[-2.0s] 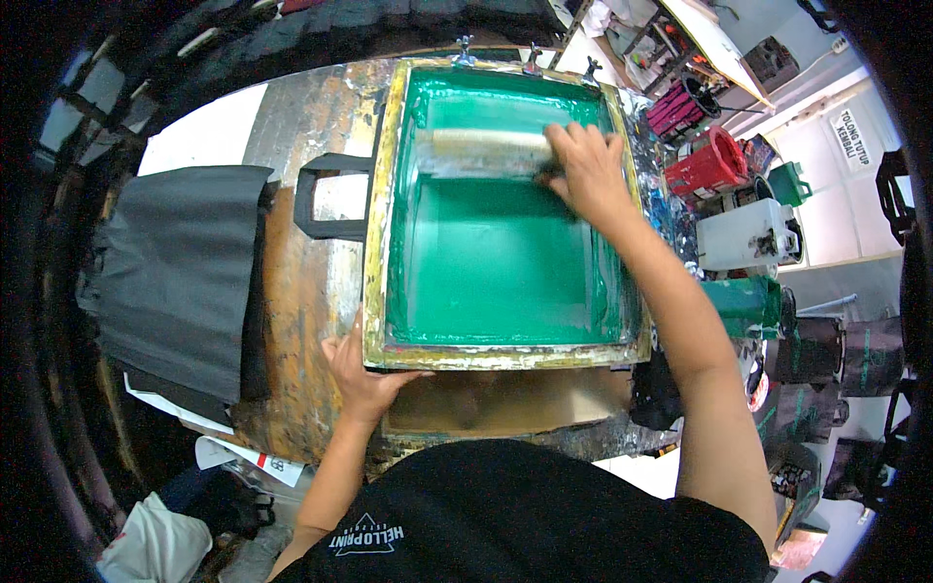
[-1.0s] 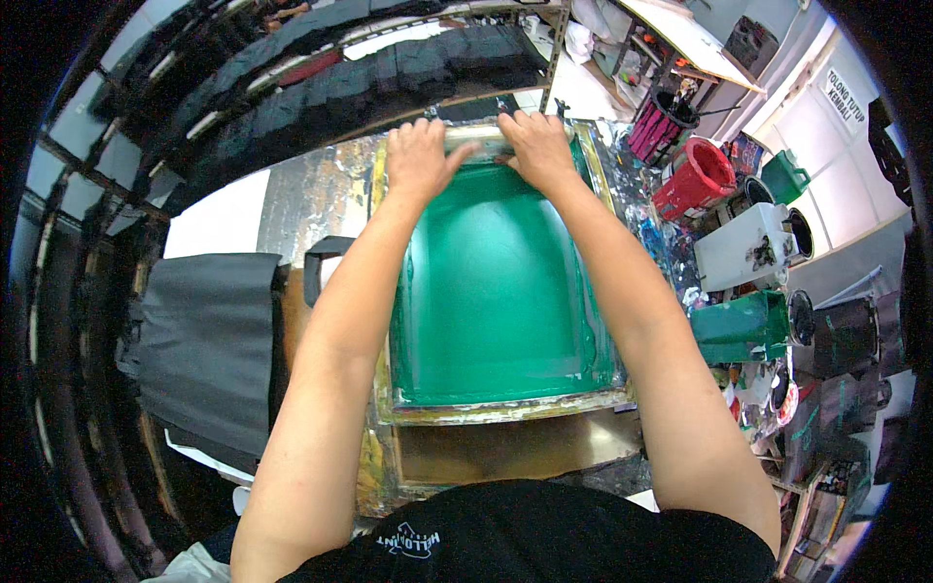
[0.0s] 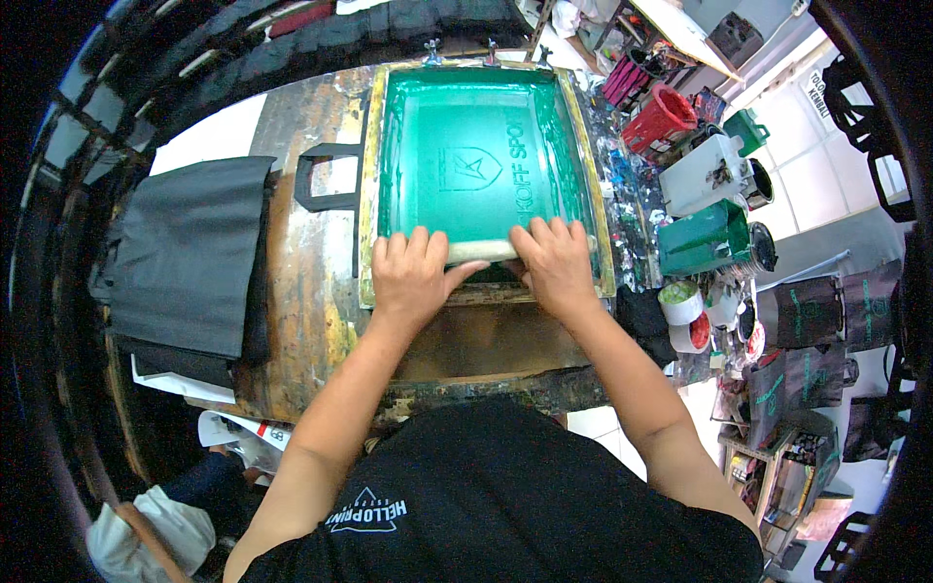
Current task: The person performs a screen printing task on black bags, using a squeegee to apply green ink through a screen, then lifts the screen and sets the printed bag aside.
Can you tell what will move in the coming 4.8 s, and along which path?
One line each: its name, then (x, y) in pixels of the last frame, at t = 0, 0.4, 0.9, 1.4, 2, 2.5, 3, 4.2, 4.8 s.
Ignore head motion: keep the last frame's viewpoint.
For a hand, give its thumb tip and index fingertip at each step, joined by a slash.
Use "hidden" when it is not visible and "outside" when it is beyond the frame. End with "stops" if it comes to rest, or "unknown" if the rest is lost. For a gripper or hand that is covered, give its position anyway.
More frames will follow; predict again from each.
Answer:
wooden squeegee: (481, 252) (483, 264) (478, 175) outside outside outside outside outside outside
green printing screen with wooden frame: (478, 172) (475, 170) (481, 132) (487, 56) (489, 56) (479, 59) (485, 53) (481, 49) (488, 40)
black tote bag: (328, 176) (328, 176) (328, 176) (481, 177) (360, 198) (217, 300) (189, 550) stops
black tote bag: (187, 255) (187, 255) (187, 255) (187, 255) (187, 255) (187, 255) (187, 255) (356, 170) (415, 165)
left hand: (478, 264)/(434, 256) (410, 310)/(365, 262) (382, 241)/(311, 205) (374, 257)/(329, 219) (196, 224)/(196, 203) (126, 309)/(112, 309) (342, 229)/(321, 215) (450, 188)/(440, 182) (421, 276)/(415, 226)
right hand: (524, 261)/(517, 236) (502, 286)/(516, 250) (506, 198)/(558, 160) outside/(586, 6) outside outside outside outside outside

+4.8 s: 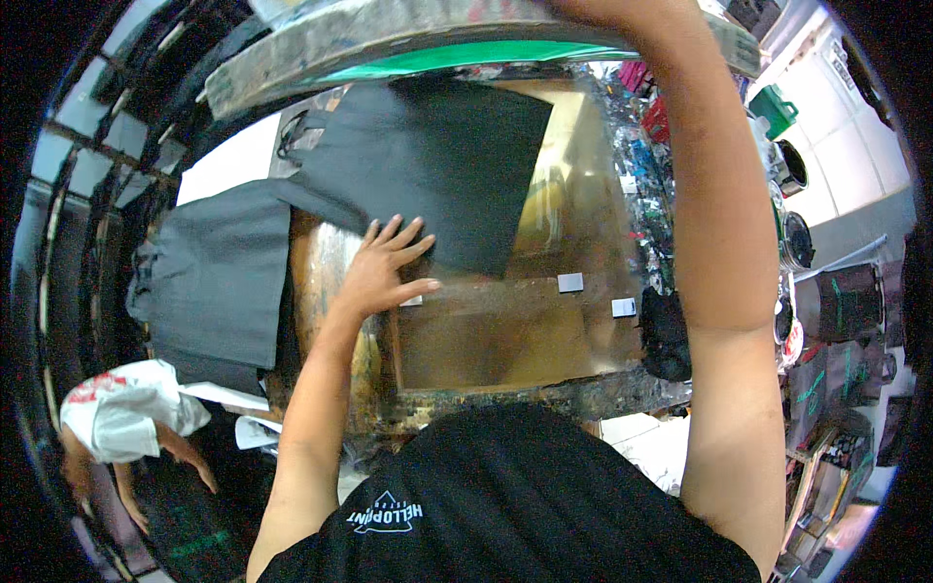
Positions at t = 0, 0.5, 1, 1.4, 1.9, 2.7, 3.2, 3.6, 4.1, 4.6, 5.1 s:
wooden squeegee: (313, 7) (337, 15) (336, 26) (414, 20) (486, 227) (483, 182) (468, 70) (494, 181) (511, 216) (476, 105) (464, 59)
green printing screen with wooden frame: (474, 41) (486, 47) (483, 59) (468, 65) (488, 175) (494, 180) (492, 179) (494, 171) (492, 173) (495, 183) (496, 183)
black tote bag: (430, 172) (475, 173) (398, 182) (342, 191) stops
left hand: (441, 285)/(433, 235) (553, 308)/(533, 238) unknown
right hand: outside outside outside outside/(549, 5) (540, 241)/(534, 201) (531, 200)/(522, 157) (506, 89)/(499, 54) (550, 203)/(547, 153) (560, 224)/(553, 189) (514, 107)/(497, 74) (507, 70)/(496, 38)

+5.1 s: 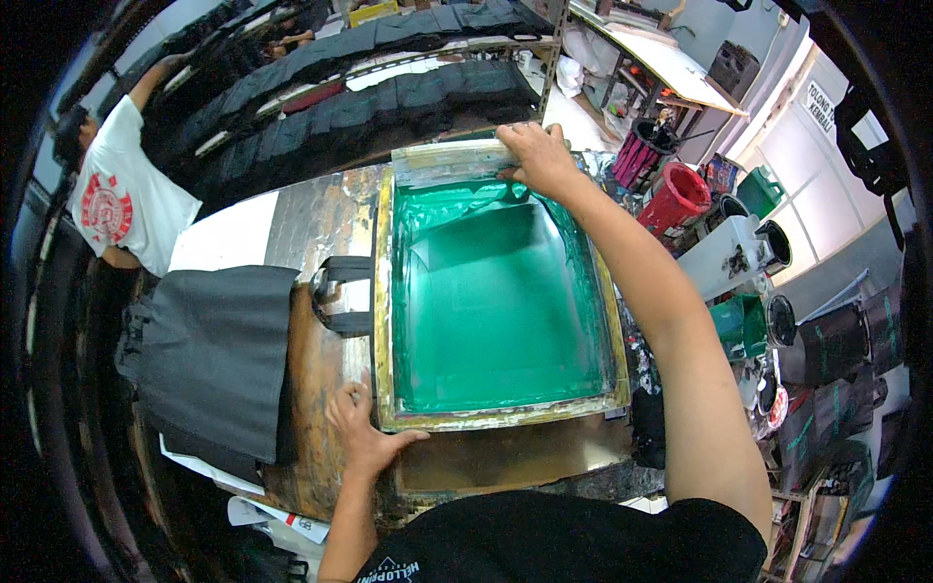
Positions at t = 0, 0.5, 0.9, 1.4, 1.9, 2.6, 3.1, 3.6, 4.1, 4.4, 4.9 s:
wooden squeegee: (469, 159) (482, 174) (485, 213) (503, 380) (494, 393) (520, 282) (474, 89) (456, 71) (458, 74) (462, 76) (468, 72)
green printing screen with wooden frame: (496, 291) (502, 294) (502, 294) (502, 294) (502, 294) (517, 236) (490, 156) (487, 145) (494, 140) (498, 138) (510, 140)
black tote bag: (343, 294) (343, 294) (343, 294) (343, 294) (343, 294) (343, 294) (502, 282) (471, 284) (278, 341) (255, 362) (181, 321)
left hand: (428, 428)/(367, 370) (481, 187)/(451, 158) (480, 220)/(443, 213) (498, 389)/(454, 387) (425, 420)/(378, 377) (349, 352)/(282, 305) (402, 377)/(358, 345) (330, 310)/(315, 274) (148, 367)/(132, 342) (130, 386)/(114, 380) (369, 406)/(350, 394)
right hand: (511, 172)/(503, 138) (519, 185)/(509, 157) (521, 221)/(510, 198) (544, 375)/(534, 361) (535, 397)/(519, 373) (506, 296)/(543, 225) (480, 81)/(549, 55) (492, 73)/(556, 53) (495, 75)/(570, 63) (498, 72)/(568, 53) (516, 70)/(572, 53)

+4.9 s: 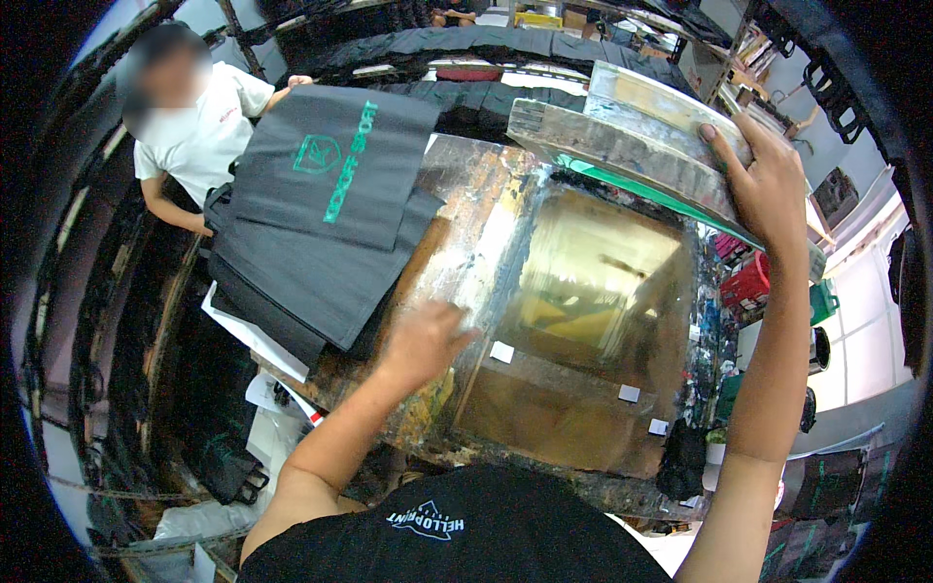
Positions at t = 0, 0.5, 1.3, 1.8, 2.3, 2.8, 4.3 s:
wooden squeegee: (676, 117) (670, 124) (675, 127) (659, 119) (659, 119) (660, 131) (651, 125)
green printing screen with wooden frame: (663, 175) (656, 171) (650, 181) (644, 173) (652, 173) stops
black tote bag: hidden (313, 226) (540, 264) (569, 279) (590, 280) (592, 282) (596, 251)
black tote bag: hidden hidden (518, 334) hidden hidden hidden (594, 319)
left hand: (469, 333)/(457, 316) (372, 270)/(358, 265) (648, 303)/(639, 301) (562, 314)/(547, 290) (503, 303)/(477, 279) (501, 277)/(485, 254) (532, 248)/(535, 235)
right hand: (709, 130)/(734, 133) (701, 129)/(733, 140) (696, 135)/(722, 135) (698, 118)/(730, 153) (702, 125)/(734, 146) (701, 122)/(729, 144) (698, 114)/(728, 144)

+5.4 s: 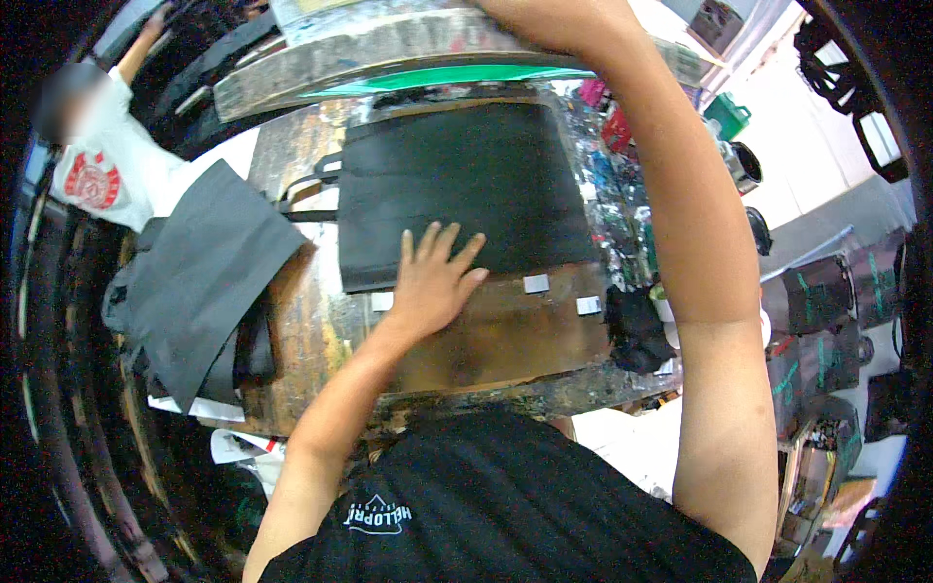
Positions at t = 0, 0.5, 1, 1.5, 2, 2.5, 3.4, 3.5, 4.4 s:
wooden squeegee: (394, 13) (358, 12) (392, 27) (460, 222) (448, 205) (431, 100) (438, 99) (439, 100) (465, 274)
green printing screen with wooden frame: (452, 55) (465, 52) (437, 76) (460, 186) (463, 199) (463, 209) (464, 191) stops
black tote bag: (459, 197) (462, 204) (311, 192) stops
left hand: (471, 273)/(468, 235) (502, 282)/(502, 247) (393, 204)/(350, 176) (402, 321)/(341, 277) (406, 341)/(348, 291) (402, 346)/(352, 305) (430, 102)/(401, 82) (431, 105)/(399, 96) (453, 284)/(412, 277)
right hand: outside outside (430, 12)/(490, 0) (508, 248)/(507, 200) (491, 216)/(485, 180) (464, 113)/(453, 78) (466, 109)/(461, 82) (464, 110)/(460, 83) (511, 274)/(499, 253)

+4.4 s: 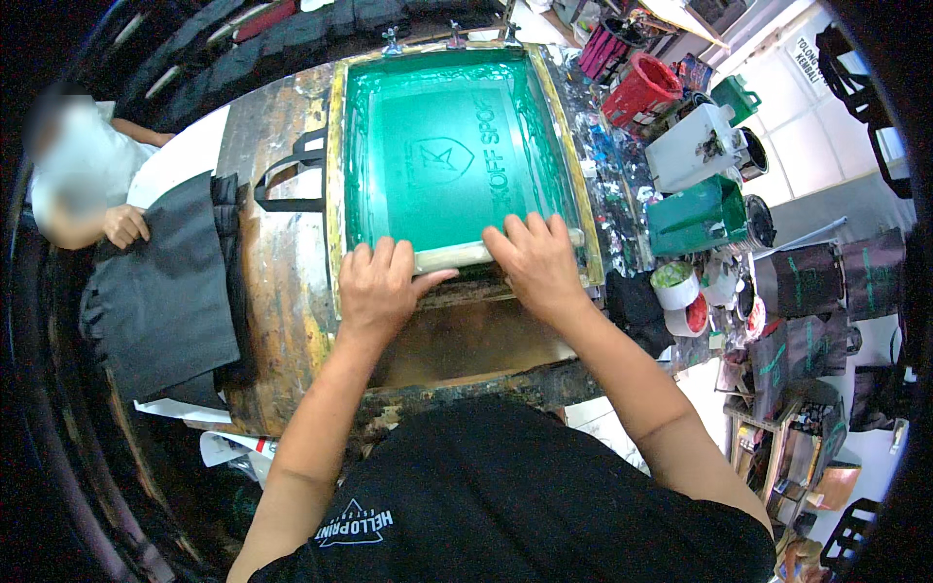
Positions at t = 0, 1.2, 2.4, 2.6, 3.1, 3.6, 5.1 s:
wooden squeegee: (458, 257) (446, 163) outside outside outside outside outside
green printing screen with wooden frame: (455, 163) (453, 121) (428, 37) (422, 34) (462, 24) (459, 14) (453, 13)
black tote bag: (163, 291) (163, 291) (163, 291) (163, 291) (163, 291) (130, 286) (453, 178)
black tote bag: (292, 172) hidden (305, 204) (218, 230) (196, 184) (196, 184) hidden
left hand: (445, 267)/(399, 262) (317, 250)/(250, 216) (143, 205)/(132, 183) (93, 273)/(82, 267) (263, 365)/(206, 327) (175, 320)/(164, 288) (545, 297)/(521, 232)
right hand: (507, 255)/(495, 233) (465, 191)/(507, 135) outside outside outside outside outside

